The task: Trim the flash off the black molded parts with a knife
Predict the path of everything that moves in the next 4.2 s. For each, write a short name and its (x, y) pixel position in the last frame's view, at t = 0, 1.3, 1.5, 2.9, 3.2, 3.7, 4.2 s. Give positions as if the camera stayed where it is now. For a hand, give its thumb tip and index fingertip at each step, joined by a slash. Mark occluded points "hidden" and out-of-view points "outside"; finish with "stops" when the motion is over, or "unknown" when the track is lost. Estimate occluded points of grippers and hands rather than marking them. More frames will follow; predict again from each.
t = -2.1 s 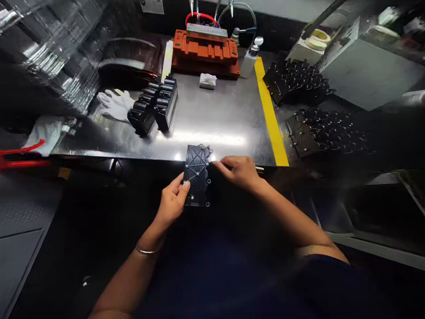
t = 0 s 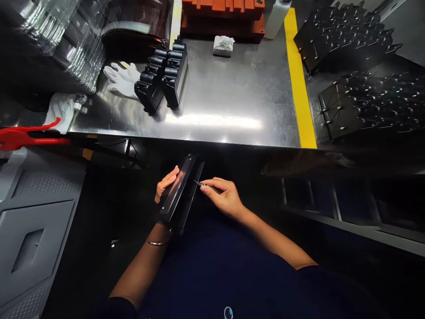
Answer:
black molded plastic part: (182, 192) (157, 180) (146, 179) (188, 193) (180, 203) (178, 215) (192, 199)
slim metal trimming knife: (203, 185) (200, 177) (208, 175) (213, 159) (224, 172) (228, 169) (229, 176)
left hand: (180, 186)/(175, 180) (182, 174)/(158, 167) (167, 172)/(148, 162) (185, 194)/(189, 175) (176, 201)/(191, 190) (177, 204)/(193, 214) (191, 202)/(199, 187)
right hand: (200, 186)/(197, 187) (199, 180)/(198, 181) (207, 177)/(206, 180) (206, 162)/(204, 161) (215, 179)/(210, 175) (212, 179)/(208, 176) (210, 171)/(211, 180)

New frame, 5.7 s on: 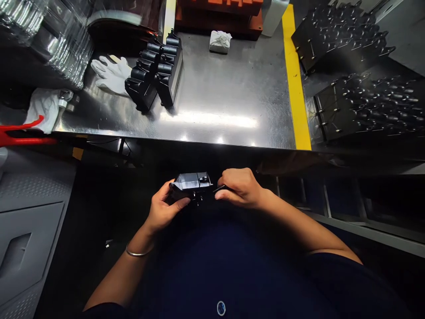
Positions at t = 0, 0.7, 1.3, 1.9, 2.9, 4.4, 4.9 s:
black molded plastic part: (193, 188) (195, 205) (190, 206) (190, 206) (172, 186) (181, 199) (176, 194)
slim metal trimming knife: (224, 186) (217, 194) (225, 186) (222, 193) (204, 183) (208, 181) (218, 200)
left hand: (189, 198)/(184, 183) (182, 207)/(190, 195) (182, 206)/(191, 189) (184, 203)/(192, 189) (175, 184)/(174, 181) (179, 200)/(179, 197) (177, 201)/(179, 195)
right hand: (214, 193)/(222, 191) (215, 199)/(230, 202) (206, 223)/(219, 198) (208, 220)/(225, 202) (197, 179)/(196, 176) (206, 183)/(210, 188) (201, 228)/(215, 212)

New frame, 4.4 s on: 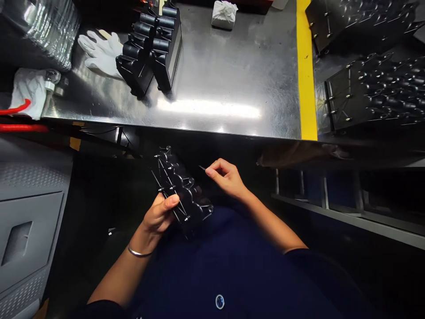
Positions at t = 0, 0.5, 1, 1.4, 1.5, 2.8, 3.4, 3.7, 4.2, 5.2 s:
black molded plastic part: (181, 189) (176, 183) (178, 183) (184, 199) (190, 173) (183, 181) (188, 183) (189, 184) (196, 191) (185, 175)
slim metal trimming knife: (209, 171) (219, 190) (219, 186) (233, 176) (243, 164) (219, 189) (231, 163) (231, 163) (237, 169) (211, 171)
left hand: (178, 190)/(179, 186) (176, 190)/(179, 184) (172, 184)/(177, 184) (181, 189)/(187, 206) (177, 187)/(184, 194) (184, 189)/(188, 187) (178, 187)/(179, 181) (181, 187)/(181, 183) (186, 193)/(191, 187) (185, 183)/(180, 179)
right hand: (206, 173)/(211, 178) (202, 218)/(215, 203) (202, 205)/(214, 196) (217, 190)/(212, 168) (218, 177)/(218, 161) (205, 209)/(220, 194) (211, 167)/(216, 173) (208, 173)/(218, 176) (220, 186)/(233, 189) (211, 168)/(202, 171)

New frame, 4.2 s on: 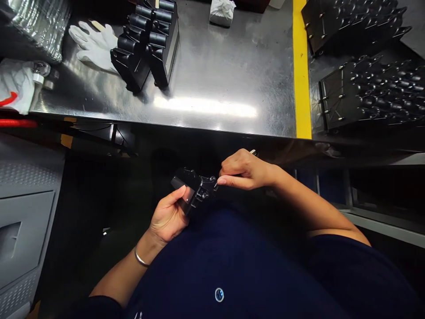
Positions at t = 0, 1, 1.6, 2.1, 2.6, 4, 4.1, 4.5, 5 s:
black molded plastic part: (193, 189) (182, 174) (177, 176) (176, 176) (169, 175) (158, 175) (157, 175) (178, 177) (177, 178)
slim metal trimming knife: (234, 167) (209, 169) (214, 174) (214, 173) (211, 173) (226, 175) (226, 176) (237, 171) (234, 171)
left hand: (183, 192)/(188, 185) (182, 181)/(177, 177) (181, 179)/(176, 182) (182, 181)/(177, 188) (177, 180)/(174, 190) (184, 181)/(184, 183) (185, 182)/(184, 185) (190, 184)/(187, 186) (189, 184)/(188, 186)
right hand: (217, 184)/(230, 186) (209, 166)/(200, 169) (211, 177)/(202, 177) (209, 176)/(202, 174) (214, 173)/(205, 177) (205, 175)/(208, 180) (205, 178)/(210, 183) (212, 193)/(219, 190) (208, 191)/(218, 189)

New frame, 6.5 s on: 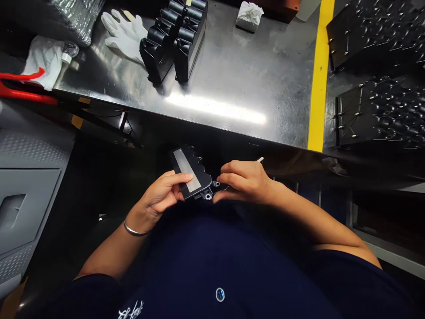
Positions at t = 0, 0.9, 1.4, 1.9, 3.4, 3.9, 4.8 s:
black molded plastic part: (193, 174) (195, 196) (196, 197) (199, 198) (199, 193) (201, 196) (199, 187)
slim metal trimming knife: (240, 175) (222, 167) (217, 185) (218, 185) (216, 183) (218, 192) (229, 180)
left hand: (196, 177)/(195, 177) (200, 179)/(197, 185) (200, 179)/(197, 184) (201, 182)/(199, 186) (198, 175)/(193, 180) (202, 179)/(195, 184) (196, 168)/(193, 174)
right hand: (212, 202)/(219, 184) (215, 174)/(208, 171) (218, 189)/(204, 177) (216, 183)/(205, 180) (217, 182)/(214, 190) (220, 192)/(223, 203) (208, 196)/(222, 189)

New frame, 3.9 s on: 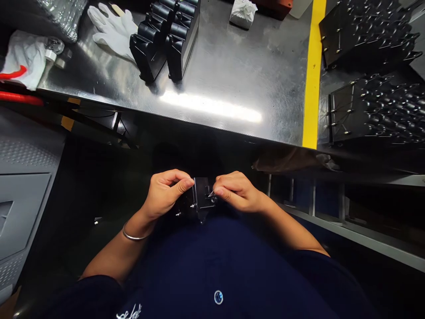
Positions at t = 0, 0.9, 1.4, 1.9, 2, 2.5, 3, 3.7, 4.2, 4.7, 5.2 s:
black molded plastic part: (198, 198) (196, 188) (197, 186) (189, 185) (189, 185) (189, 185) (192, 179) (199, 176) (197, 103) (191, 107) (203, 115)
slim metal trimming knife: (215, 192) (226, 180) (227, 178) (225, 170) (226, 170) (224, 172) (219, 177) (227, 180) hidden hidden hidden
left hand: (198, 180)/(191, 185) (192, 170)/(190, 175) (192, 167)/(189, 173) (191, 157)/(189, 170) (191, 157)/(189, 170) (192, 157)/(189, 171) (189, 159)/(186, 168) (186, 155)/(184, 163) (165, 82)/(167, 89) (160, 99)/(166, 99) (155, 80)/(153, 71)
right hand: (217, 193)/(220, 204) (205, 197)/(219, 189) (207, 195)/(221, 190) (213, 167)/(212, 172) (212, 167)/(212, 171) (212, 170)/(210, 174) (212, 178)/(210, 184) (203, 198)/(221, 191) (206, 137)/(216, 101) (207, 145)/(220, 91) (219, 126)/(228, 86)

